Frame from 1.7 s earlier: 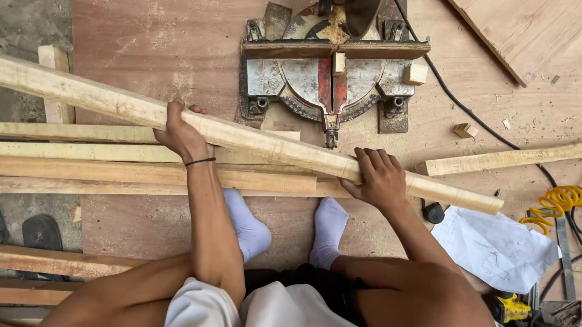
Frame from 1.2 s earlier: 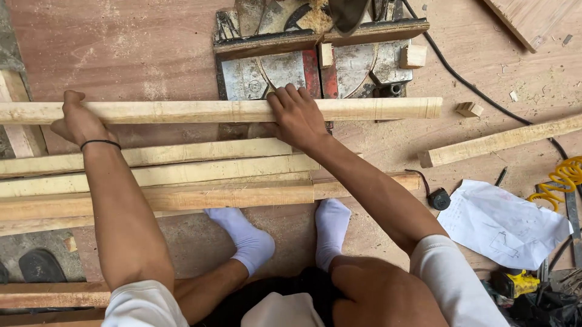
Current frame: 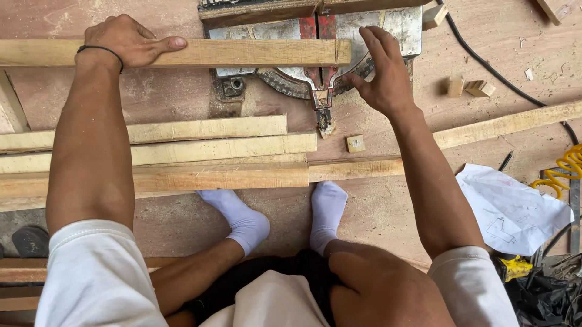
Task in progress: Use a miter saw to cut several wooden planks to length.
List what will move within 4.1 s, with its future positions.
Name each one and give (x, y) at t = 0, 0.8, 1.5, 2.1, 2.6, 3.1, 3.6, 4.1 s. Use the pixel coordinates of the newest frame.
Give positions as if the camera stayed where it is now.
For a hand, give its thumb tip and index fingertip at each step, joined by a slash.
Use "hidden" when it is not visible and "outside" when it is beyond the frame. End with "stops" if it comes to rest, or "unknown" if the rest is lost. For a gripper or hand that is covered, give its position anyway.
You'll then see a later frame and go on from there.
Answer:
long wooden plank with a brown face: (173, 53) (146, 41) (155, 45) (161, 47) (161, 49) (158, 47) (161, 43) (161, 43)
red and black miter saw: (314, 36) (314, 36) (341, 37) (342, 38) (331, 39) (338, 36) (345, 33) (348, 34)
left hand: (182, 50)/(153, 47) (240, 55)/(196, 8) unknown
right hand: (348, 80)/(366, 31) outside (466, 17)/outside (446, 34)/outside (424, 10)/outside outside/(422, 2) outside/(432, 2) outside/(427, 6)

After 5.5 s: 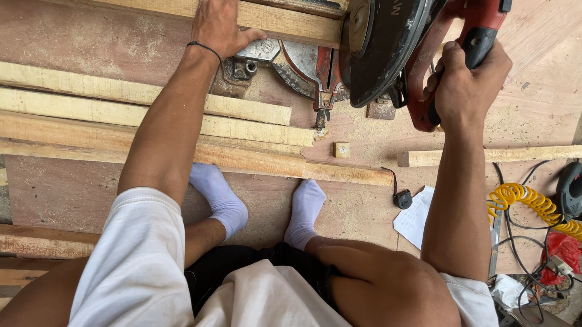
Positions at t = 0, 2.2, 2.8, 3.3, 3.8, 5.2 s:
long wooden plank with a brown face: (186, 7) (149, 96) (193, 97) (25, 62) stops
long pale rough-edged plank: (505, 154) (505, 154) (543, 166) (519, 188) (566, 202) (540, 180)
red and black miter saw: (382, 50) outside stops
left hand: (264, 37)/outside (224, 124)/(208, 91) (247, 152)/(249, 134) (345, 185)/(334, 159) (293, 199)/(294, 162) (264, 184)/(269, 147)

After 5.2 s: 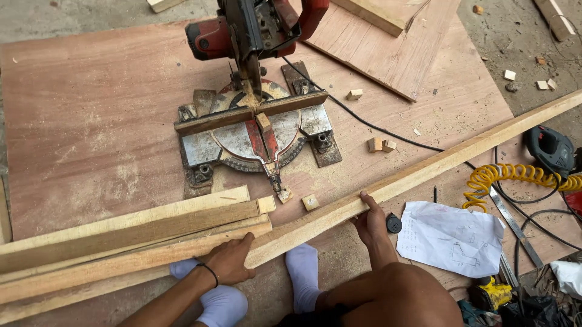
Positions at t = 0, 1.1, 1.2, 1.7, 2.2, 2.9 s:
long pale rough-edged plank: (427, 168) (416, 156) (414, 159) (434, 49) outside (143, 260)
left hand: (253, 274)/(249, 242) (291, 271)/(284, 242) (305, 259)/(298, 229) (306, 177)/(299, 118) (171, 194)/(122, 156) (139, 243)/(137, 232)
right hand: (363, 194)/(358, 196) (386, 174)/(403, 157) (373, 188)/(391, 156) (328, 205)/(334, 198) (311, 238)/(313, 221) (327, 213)/(323, 190)

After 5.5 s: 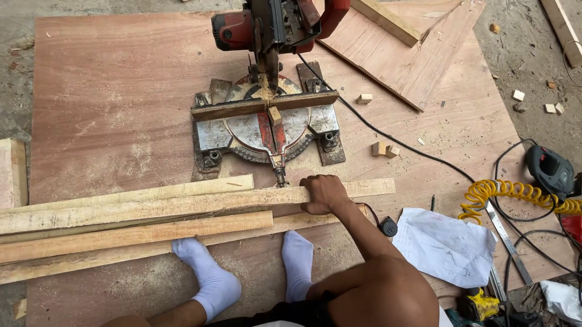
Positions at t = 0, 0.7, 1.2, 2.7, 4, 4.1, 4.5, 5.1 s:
long pale rough-edged plank: (195, 205) (176, 211) (183, 207) (180, 208) (178, 162) stops
small yellowish wooden offcut: (275, 115) (275, 115) (275, 115) (265, 108) (312, 112) stops
left hand: outside/(182, 315) (148, 225)/(138, 208) (177, 256)/(161, 255) (195, 222)/(195, 197) (118, 189)/(120, 173) (117, 189)/(121, 172) (114, 191)/(115, 172) (116, 192)/(115, 175)
right hand: (306, 205)/(310, 191) (306, 210)/(304, 188) (311, 207)/(308, 185) (280, 141)/(277, 123) (305, 139)/(308, 148) (303, 142)/(308, 148) stops

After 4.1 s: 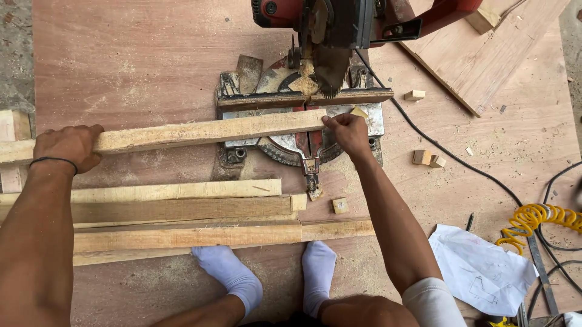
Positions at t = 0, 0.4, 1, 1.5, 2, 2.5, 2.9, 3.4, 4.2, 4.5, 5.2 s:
long pale rough-edged plank: (168, 135) (172, 129) (168, 130) (168, 131) (158, 128) (167, 129) (160, 127) (157, 128) (165, 126) (161, 129) (175, 127)
red and black miter saw: (314, 68) (314, 68) (314, 68) (314, 68) (314, 68) (314, 68) (289, 104) (274, 116) (281, 108) (280, 112) (277, 114)
left hand: (92, 157)/(94, 134) (88, 155)/(86, 130) (90, 156)/(87, 135) (94, 156)/(91, 135) (236, 138)/(219, 119) (243, 140)/(222, 121) (244, 137)/(223, 121) (248, 139)/(223, 121) (248, 137)/(225, 112) (259, 135)/(251, 101) (267, 136)/(228, 117)
right hand: (324, 119)/(328, 127) (319, 119)/(329, 132) (321, 119)/(326, 129) (322, 121)/(328, 132) (378, 79)/(369, 86) (430, 29)/(422, 22) (391, 95)/(394, 86) (387, 113)/(389, 107) (389, 114)/(390, 109) (386, 115)/(386, 111) (391, 111)/(390, 109)

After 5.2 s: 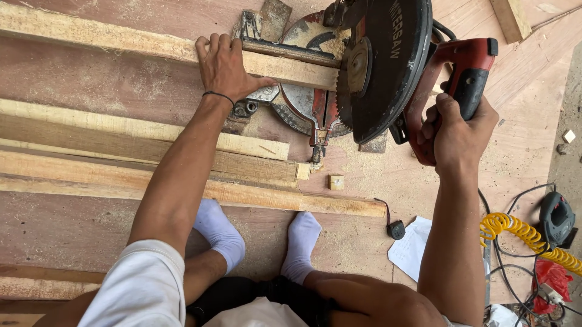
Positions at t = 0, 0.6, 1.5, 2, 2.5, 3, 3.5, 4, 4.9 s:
red and black miter saw: (377, 73) (374, 72) (370, 76) (365, 77) (364, 74) (367, 78) (364, 79) (362, 78) (357, 80)
left hand: (278, 87)/(236, 52) (277, 87)/(233, 50) (277, 85)/(233, 45) (274, 81)/(233, 42) (274, 83)/(232, 43) (274, 83)/(232, 45) (273, 83)/(230, 42) (271, 80)/(230, 40) (262, 91)/(223, 54)
right hand: (441, 97)/(440, 94) (437, 97)/(437, 100) (429, 104)/(430, 105) (421, 111)/(422, 113) (419, 111)/(419, 115) (423, 110)/(424, 112) (417, 116)/(421, 119) (407, 122)/(409, 123) (395, 128)/(394, 130)

